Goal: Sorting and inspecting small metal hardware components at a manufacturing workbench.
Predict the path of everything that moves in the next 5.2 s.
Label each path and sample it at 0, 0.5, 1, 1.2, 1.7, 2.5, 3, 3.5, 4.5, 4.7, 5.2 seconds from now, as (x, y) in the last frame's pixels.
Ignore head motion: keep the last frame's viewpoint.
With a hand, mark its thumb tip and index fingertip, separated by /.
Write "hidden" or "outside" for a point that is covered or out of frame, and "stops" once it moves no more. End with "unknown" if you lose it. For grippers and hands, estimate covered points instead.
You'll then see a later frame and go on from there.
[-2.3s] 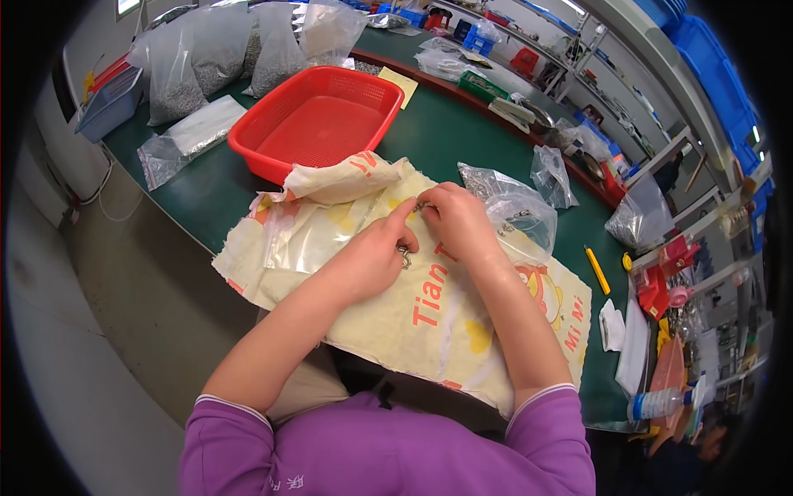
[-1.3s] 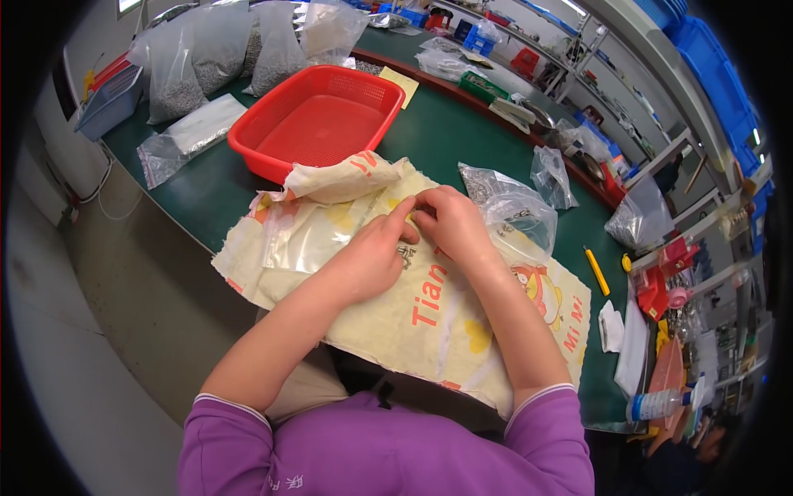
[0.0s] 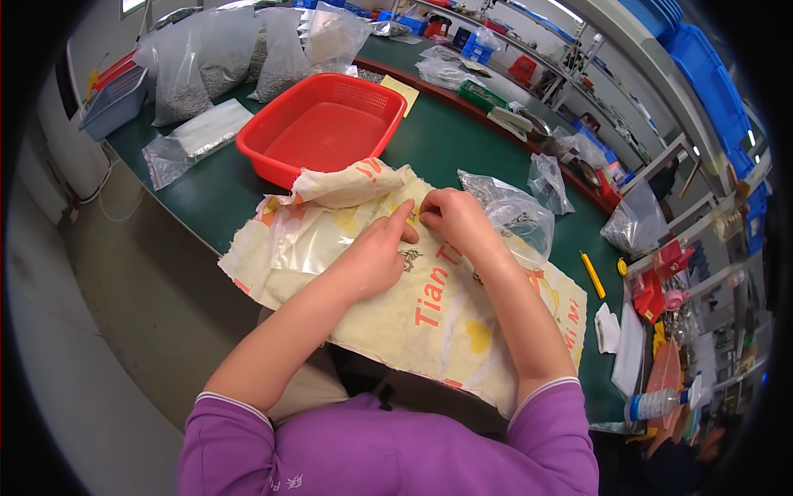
right hand: (427, 217)/(426, 210) (423, 220)/(424, 212) (424, 231)/(425, 226) (419, 244)/(416, 235) (427, 260)/(422, 250) (424, 275)/(421, 265) (421, 293)/(417, 283) (411, 280)/(410, 269) (414, 267)/(412, 257) (419, 265)/(416, 257) (426, 296)/(419, 288)

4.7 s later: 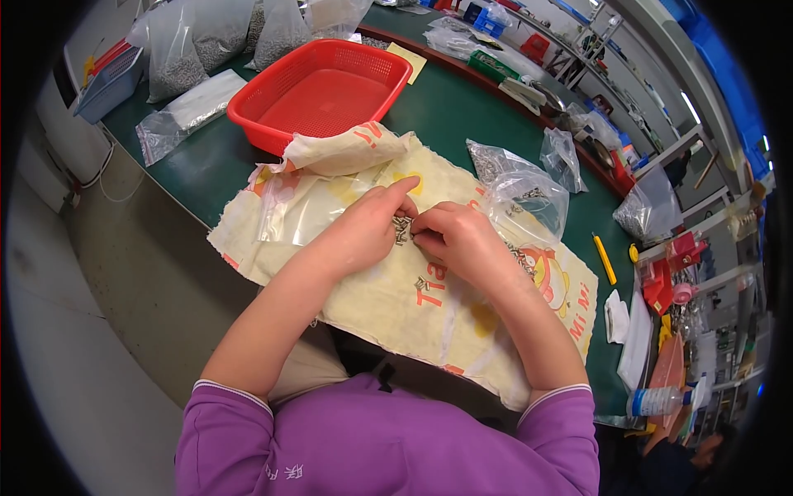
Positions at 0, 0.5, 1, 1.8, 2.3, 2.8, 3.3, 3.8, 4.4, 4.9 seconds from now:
small bunch of metal parts: (403, 229) (402, 230) (400, 231) (401, 230) (418, 281) stops
right hand: (423, 239)/(419, 230) (429, 273)/(422, 264) (411, 248)/(410, 236) (414, 258)/(410, 244) (416, 265)/(412, 253) (422, 229)/(416, 213) (426, 232)/(425, 223) (414, 236)/(414, 219) (421, 230)/(418, 221) (418, 240)/(412, 228)

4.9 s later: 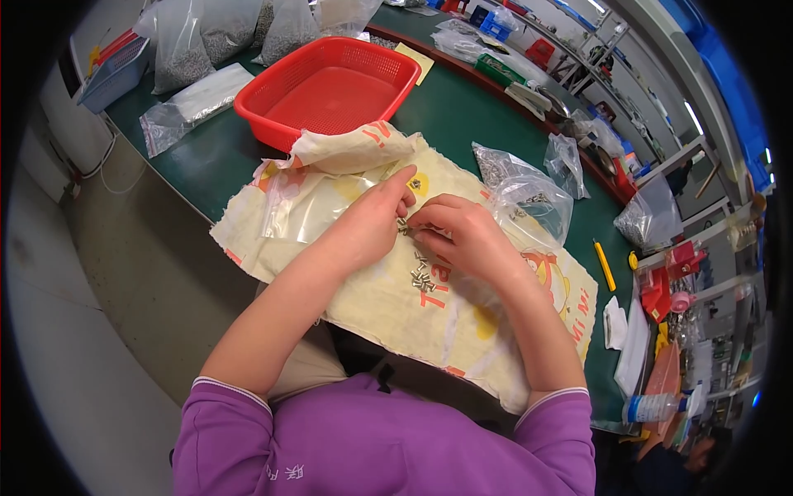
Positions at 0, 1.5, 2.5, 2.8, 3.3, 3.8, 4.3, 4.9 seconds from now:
small clear zip bag: (304, 211) (304, 211) (308, 217) (299, 212) (279, 138) (390, 132) (394, 200) (360, 259)
left hand: (386, 216)/(413, 170) (375, 201)/(398, 152) (289, 191)/(269, 192) (266, 192)/(250, 194) (253, 134)/(251, 118) (366, 122)/(371, 124) (405, 219)/(401, 206) (366, 295)/(364, 283)
right hand: (422, 241)/(417, 229) (427, 248)/(417, 238) (413, 262)/(415, 255) (400, 259)/(401, 255) (393, 257)/(392, 252) (395, 250)/(400, 243) (426, 260)/(461, 204) (415, 309)/(424, 292)

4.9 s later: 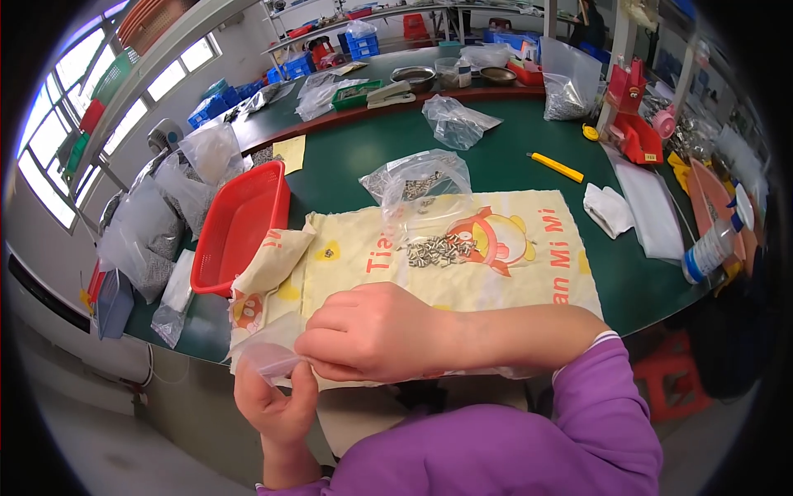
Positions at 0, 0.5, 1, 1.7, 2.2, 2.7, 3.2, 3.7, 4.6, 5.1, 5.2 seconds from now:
small bunch of metal parts: hidden hidden hidden (370, 314) (350, 327) (350, 327) (350, 327) (350, 344) (381, 397) (316, 433) (304, 432)
small clear zip bag: (269, 348) (270, 371) (278, 371) (245, 311) (287, 443) (278, 370) (259, 280) (259, 280) (259, 280) (266, 267) (268, 265)
left hand: (303, 363)/(289, 358) (313, 371)/(288, 351) (279, 398)/(278, 399) (271, 310)/(265, 300) (266, 458)/(250, 463) (240, 369)/(237, 349) (258, 360)/(251, 344) (374, 366)/(416, 369) (386, 362)/(418, 367) (325, 415)/(326, 422) (313, 412)/(314, 420)
right hand: (317, 359)/(308, 347) (330, 368)/(320, 355) (339, 368)/(327, 358) (369, 332)/(353, 300) (334, 345)/(323, 335) (328, 368)/(307, 366) (354, 261)/(344, 277) (335, 305)/(337, 343) (323, 359)/(326, 385) (295, 316)/(278, 294) (298, 308)/(281, 295)

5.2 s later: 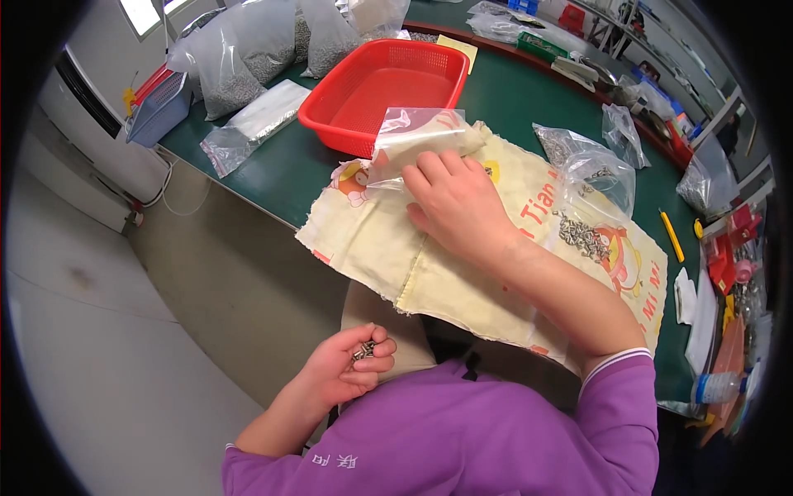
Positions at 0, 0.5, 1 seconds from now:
small bunch of metal parts: (364, 351) (406, 268) (447, 282)
small clear zip bag: (416, 144) (415, 162) (487, 202)
left hand: (371, 327)/(373, 339) (408, 231)/(419, 236) (434, 250)/(449, 255)
right hand: (423, 207)/(418, 184) (435, 223)/(424, 199) (452, 283)/(454, 236)

